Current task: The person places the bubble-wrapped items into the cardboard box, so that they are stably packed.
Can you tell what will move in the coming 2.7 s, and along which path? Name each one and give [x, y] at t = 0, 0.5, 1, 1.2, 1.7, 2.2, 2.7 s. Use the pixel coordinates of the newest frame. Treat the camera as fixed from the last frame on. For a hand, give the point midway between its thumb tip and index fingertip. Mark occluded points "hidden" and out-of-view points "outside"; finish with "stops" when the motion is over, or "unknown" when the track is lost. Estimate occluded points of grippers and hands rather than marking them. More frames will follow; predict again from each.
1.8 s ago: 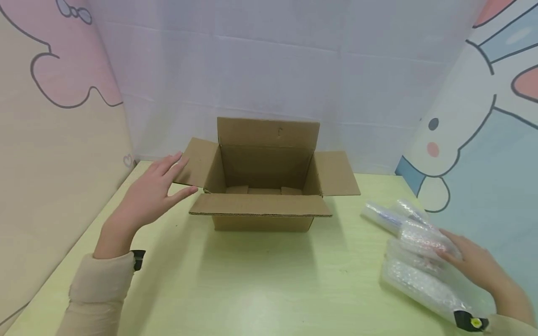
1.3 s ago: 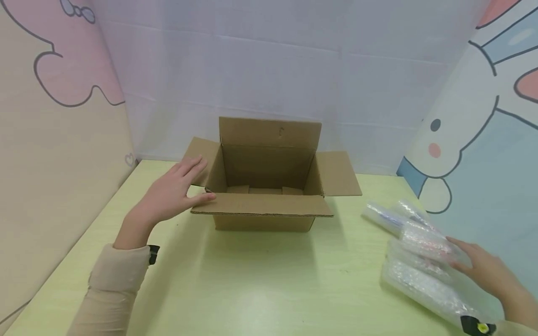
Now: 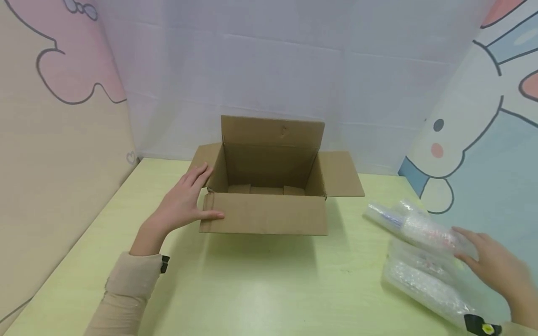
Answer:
bubble-wrapped pink item: [437, 237] [440, 203] [400, 169] [372, 161] [330, 146] [306, 145] [282, 149]
right hand: [454, 244] [456, 209] [416, 176] [387, 165] [343, 148] [316, 147] [289, 149]

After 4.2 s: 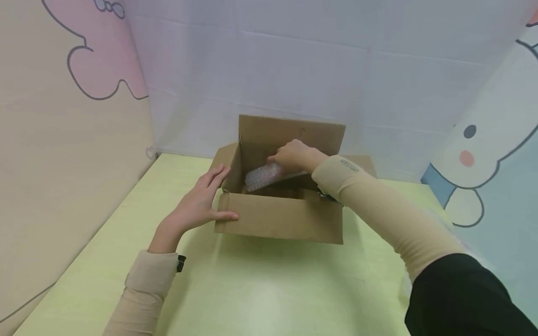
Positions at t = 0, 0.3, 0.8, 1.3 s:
bubble-wrapped pink item: [274, 174] [271, 180] [272, 185] [275, 191]
right hand: [273, 170] [271, 172] [271, 179] [275, 189]

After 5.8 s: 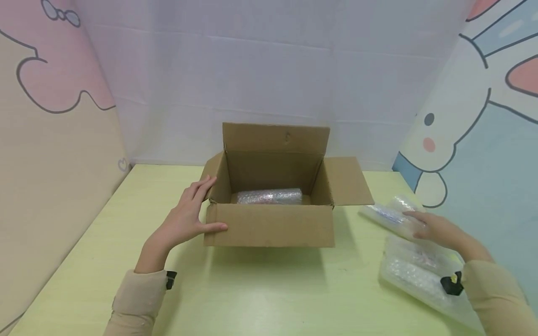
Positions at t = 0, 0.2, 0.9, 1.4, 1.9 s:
bubble-wrapped blue item: [401, 224] [402, 224] [413, 209] [417, 173] [394, 146]
right hand: [404, 224] [407, 223] [417, 206] [428, 174] [408, 150]

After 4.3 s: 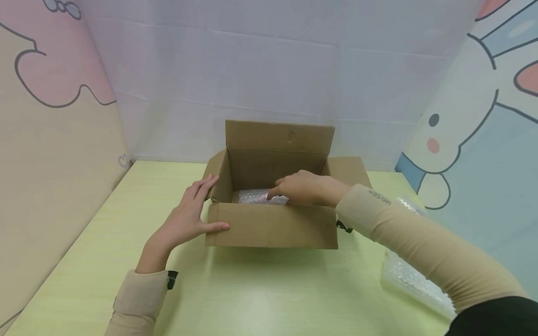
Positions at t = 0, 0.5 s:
right hand: [275, 201] [285, 195]

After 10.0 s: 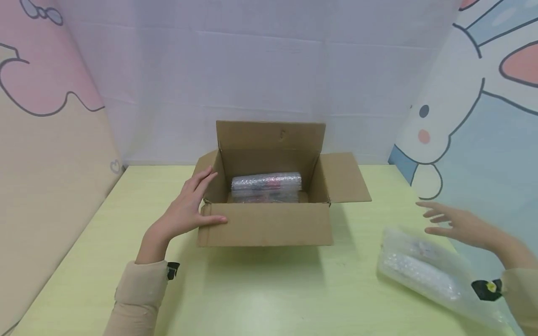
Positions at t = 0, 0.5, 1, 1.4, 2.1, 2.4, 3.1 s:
bubble-wrapped white patterned item: [420, 249] [420, 249] [422, 249] [421, 249] [428, 216] [435, 184] [367, 155]
right hand: [418, 216] [428, 246] [426, 251] [424, 252] [432, 218] [439, 190] [375, 159]

